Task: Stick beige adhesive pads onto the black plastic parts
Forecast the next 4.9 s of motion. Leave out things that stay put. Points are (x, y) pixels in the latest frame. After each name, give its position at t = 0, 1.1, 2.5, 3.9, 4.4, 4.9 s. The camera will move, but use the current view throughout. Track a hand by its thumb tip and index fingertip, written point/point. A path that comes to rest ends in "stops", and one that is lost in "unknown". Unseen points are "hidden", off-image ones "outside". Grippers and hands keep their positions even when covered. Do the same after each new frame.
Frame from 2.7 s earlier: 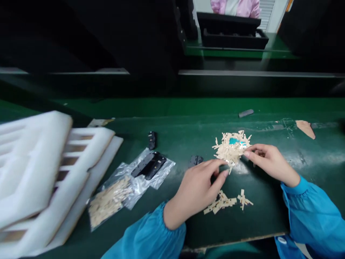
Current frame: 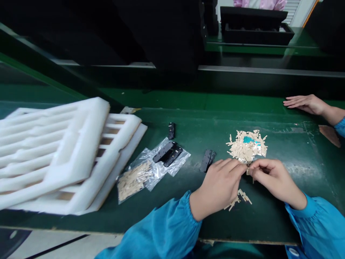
beige adhesive pad: (248, 170) (248, 173) (246, 168) (252, 186) (251, 184) (250, 176)
left hand: (239, 174)/(245, 174) (244, 175)/(246, 180) (243, 171)/(244, 177) (258, 192)/(241, 187) (255, 188)/(242, 183) (252, 183)/(248, 183)
right hand: (251, 171)/(250, 178) (251, 176)/(251, 181) (251, 170)/(248, 175) (253, 192)/(251, 187) (253, 190)/(252, 184) (248, 178)/(252, 177)

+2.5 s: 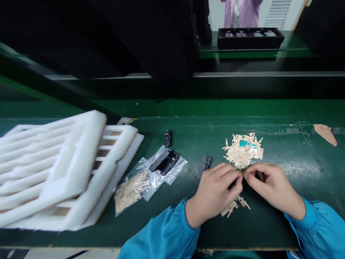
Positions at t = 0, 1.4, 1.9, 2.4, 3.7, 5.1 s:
black plastic part: (204, 165) (204, 165) (204, 165) (204, 165) (204, 164) (241, 174)
beige adhesive pad: (243, 173) (248, 191) (247, 189) (245, 181) (244, 180) (247, 170)
left hand: (239, 176)/(240, 182) (253, 197)/(237, 192) (251, 193)/(239, 189) (248, 188)/(244, 188) (208, 163)/(197, 169) (241, 184)/(243, 162)
right hand: (247, 175)/(245, 180) (248, 198)/(247, 192) (248, 196)/(248, 189) (243, 184)/(247, 181) (245, 180)/(248, 186) (247, 171)/(248, 175)

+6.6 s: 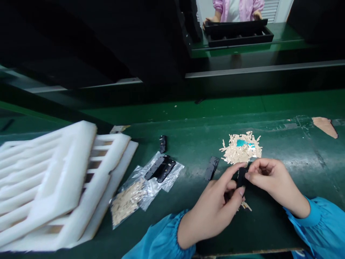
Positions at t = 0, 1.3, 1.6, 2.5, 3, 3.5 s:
left hand: (241, 191)/(244, 165) (241, 189)/(243, 163) (242, 192)/(243, 162) (243, 182)/(243, 177) (243, 180)/(236, 196) (242, 181)/(235, 194)
right hand: (247, 177)/(250, 178) (244, 179)/(249, 182) (244, 179)/(249, 181) (243, 178)/(249, 177) (242, 178)/(248, 183) (249, 172)/(252, 171)

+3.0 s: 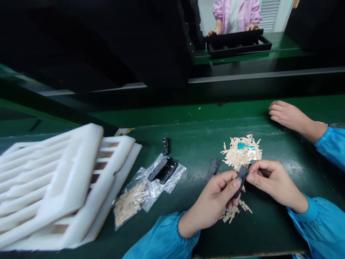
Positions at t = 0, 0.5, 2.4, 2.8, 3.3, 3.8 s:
black plastic part: (213, 169) (213, 169) (213, 169) (213, 166) (236, 194) (229, 188)
beige adhesive pad: hidden hidden hidden (250, 164) (244, 199) (245, 182)
left hand: (244, 180)/(237, 196) (243, 182)/(236, 195) (205, 154)/(207, 157) (217, 171)/(211, 165) (242, 205)/(229, 198) (250, 198)/(245, 191)
right hand: (243, 179)/(249, 184) (250, 172)/(253, 172) (257, 163)/(260, 163) (251, 166)/(255, 169) (246, 199)/(245, 200) (247, 178)/(254, 177)

